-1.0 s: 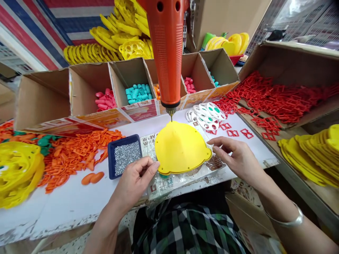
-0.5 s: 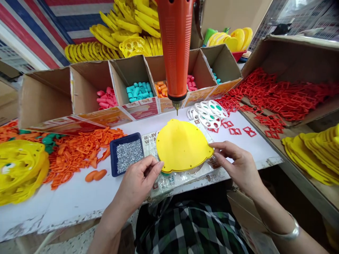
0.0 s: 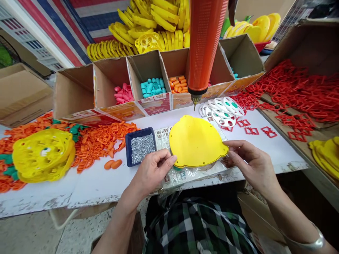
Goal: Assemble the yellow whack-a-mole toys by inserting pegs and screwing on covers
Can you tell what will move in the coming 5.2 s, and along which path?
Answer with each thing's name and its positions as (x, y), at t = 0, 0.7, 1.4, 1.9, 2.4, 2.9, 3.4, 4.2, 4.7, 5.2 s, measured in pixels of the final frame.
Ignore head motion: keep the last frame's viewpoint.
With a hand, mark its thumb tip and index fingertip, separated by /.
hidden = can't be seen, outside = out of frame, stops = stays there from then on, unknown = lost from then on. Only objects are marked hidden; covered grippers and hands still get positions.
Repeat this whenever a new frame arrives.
left hand: (176, 157)/(165, 169) (172, 155)/(164, 169) (175, 157)/(164, 168) (175, 156)/(163, 167) (171, 158)/(168, 154) (174, 157)/(170, 134) (173, 155)/(169, 135) (173, 157)/(170, 136) (173, 155)/(170, 135) (174, 156)/(174, 138)
right hand: (228, 151)/(223, 145) (231, 151)/(225, 142) (228, 155)/(224, 142) (232, 154)/(225, 141) (234, 156)/(229, 142) (211, 128)/(205, 121) (214, 126)/(205, 124) (194, 118)/(190, 119) (193, 121)/(185, 118) (188, 137)/(184, 124)

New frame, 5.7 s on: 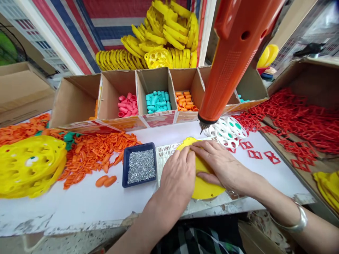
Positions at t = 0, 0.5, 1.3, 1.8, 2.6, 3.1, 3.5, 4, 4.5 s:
yellow plastic toy cover: (201, 171) (203, 170) (204, 165) (203, 166) stops
orange electric screwdriver: (236, 51) (236, 51) (236, 51) (236, 51) (236, 51) (238, 29) (275, 33) stops
left hand: (188, 164)/(192, 155) (203, 166)/(195, 147) (212, 172)/(197, 145) (212, 173)/(198, 145) (210, 175)/(196, 147) (210, 176)/(196, 147) (208, 174)/(204, 149) stops
right hand: (197, 171)/(189, 150) (218, 157)/(209, 139) (226, 179)/(223, 156) (226, 199)/(213, 188) (220, 149)/(210, 148) (237, 30)/(179, 73) (213, 144)/(212, 143) (211, 148)/(209, 147) (224, 165)/(216, 150)

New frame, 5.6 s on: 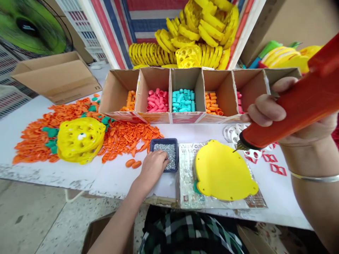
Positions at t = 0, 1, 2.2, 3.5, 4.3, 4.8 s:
yellow plastic toy cover: (224, 172) (224, 172) (229, 170) (227, 165) (228, 169) (228, 169)
orange electric screwdriver: (299, 104) outside outside (280, 81) hidden hidden
small silver screw: hidden (209, 157) (239, 139) hidden hidden hidden
left hand: (167, 160)/(166, 164) (210, 157)/(213, 161) (218, 161)/(220, 156) (229, 163)/(219, 148) (208, 155)/(207, 150) (169, 154)/(169, 159)

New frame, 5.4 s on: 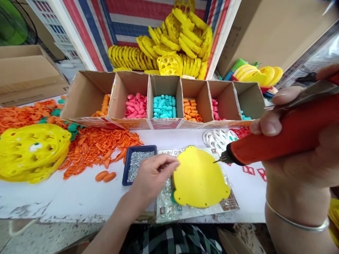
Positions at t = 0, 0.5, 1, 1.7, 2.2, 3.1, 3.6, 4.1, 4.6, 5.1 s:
orange electric screwdriver: (291, 128) (297, 120) (300, 123) (299, 120) (285, 123) hidden hidden (283, 138) (310, 138) (316, 142)
small silver screw: hidden (194, 161) (211, 160) (226, 156) (219, 156) hidden hidden hidden hidden hidden
left hand: (174, 162)/(174, 166) (193, 155)/(195, 171) (193, 158)/(195, 159) (215, 179)/(216, 169) (216, 180)/(216, 169) (181, 166)/(183, 163) (147, 167)/(148, 172) (187, 169)/(194, 160) (206, 173)/(219, 154) (210, 174)/(219, 153)

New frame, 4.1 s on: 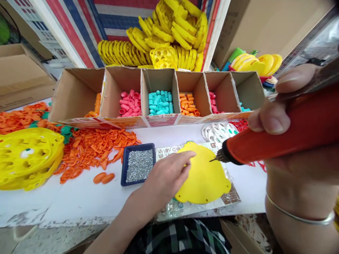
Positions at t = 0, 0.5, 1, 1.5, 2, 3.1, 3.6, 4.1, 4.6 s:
yellow plastic toy cover: (201, 174) (201, 174) (201, 174) (198, 168) (199, 168) (202, 174) (193, 182) stops
orange electric screwdriver: (291, 128) (326, 126) hidden outside outside hidden hidden (241, 154) hidden
small silver screw: hidden (207, 167) (209, 168) (251, 188) (248, 188) hidden hidden hidden hidden
left hand: (185, 166)/(193, 157) (206, 169)/(218, 149) (209, 170)/(218, 148) (222, 183)/(220, 175) (222, 183)/(220, 174) (222, 185)/(222, 176) (147, 168)/(147, 173) (148, 164)/(152, 165) (165, 173)/(165, 177)

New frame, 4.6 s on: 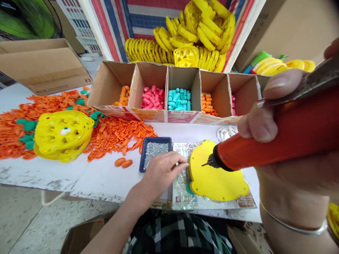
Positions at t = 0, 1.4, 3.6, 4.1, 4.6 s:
orange electric screwdriver: (289, 131) (247, 117) hidden (334, 144) (328, 146)
left hand: (185, 163)/(184, 167) (238, 207)/(223, 169) (159, 156)/(157, 161) (209, 171)/(207, 174) (213, 170)/(212, 175)

